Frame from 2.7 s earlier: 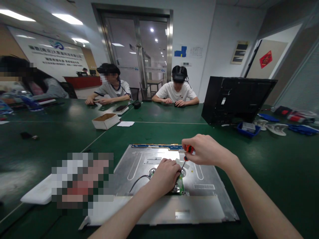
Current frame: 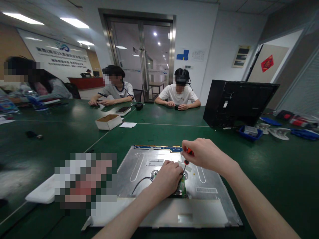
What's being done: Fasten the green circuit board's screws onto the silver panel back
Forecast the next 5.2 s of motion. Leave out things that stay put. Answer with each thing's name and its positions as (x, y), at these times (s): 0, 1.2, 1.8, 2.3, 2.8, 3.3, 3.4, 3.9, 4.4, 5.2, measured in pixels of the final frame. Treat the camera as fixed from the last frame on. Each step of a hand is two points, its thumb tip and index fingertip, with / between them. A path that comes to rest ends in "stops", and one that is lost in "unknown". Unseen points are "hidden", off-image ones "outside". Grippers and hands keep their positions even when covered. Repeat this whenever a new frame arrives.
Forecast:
red and black screwdriver: (188, 156) (189, 157) (189, 157) (189, 156) (189, 158) (191, 157) (197, 163) (202, 165) (207, 167) (187, 155)
right hand: (185, 153)/(187, 153) (183, 153)/(188, 155) (182, 153)/(187, 155) (182, 156)/(188, 154) (181, 155)/(188, 156) (184, 156)/(191, 156) (186, 166)/(196, 166) unknown

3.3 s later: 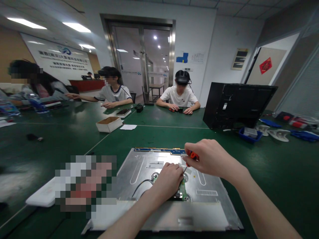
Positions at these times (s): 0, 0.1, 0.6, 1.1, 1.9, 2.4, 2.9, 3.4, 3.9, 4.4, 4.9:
red and black screwdriver: (191, 159) (197, 165) (202, 167) (207, 170) (187, 158) stops
right hand: (184, 158)/(191, 158) (187, 168)/(197, 168) unknown

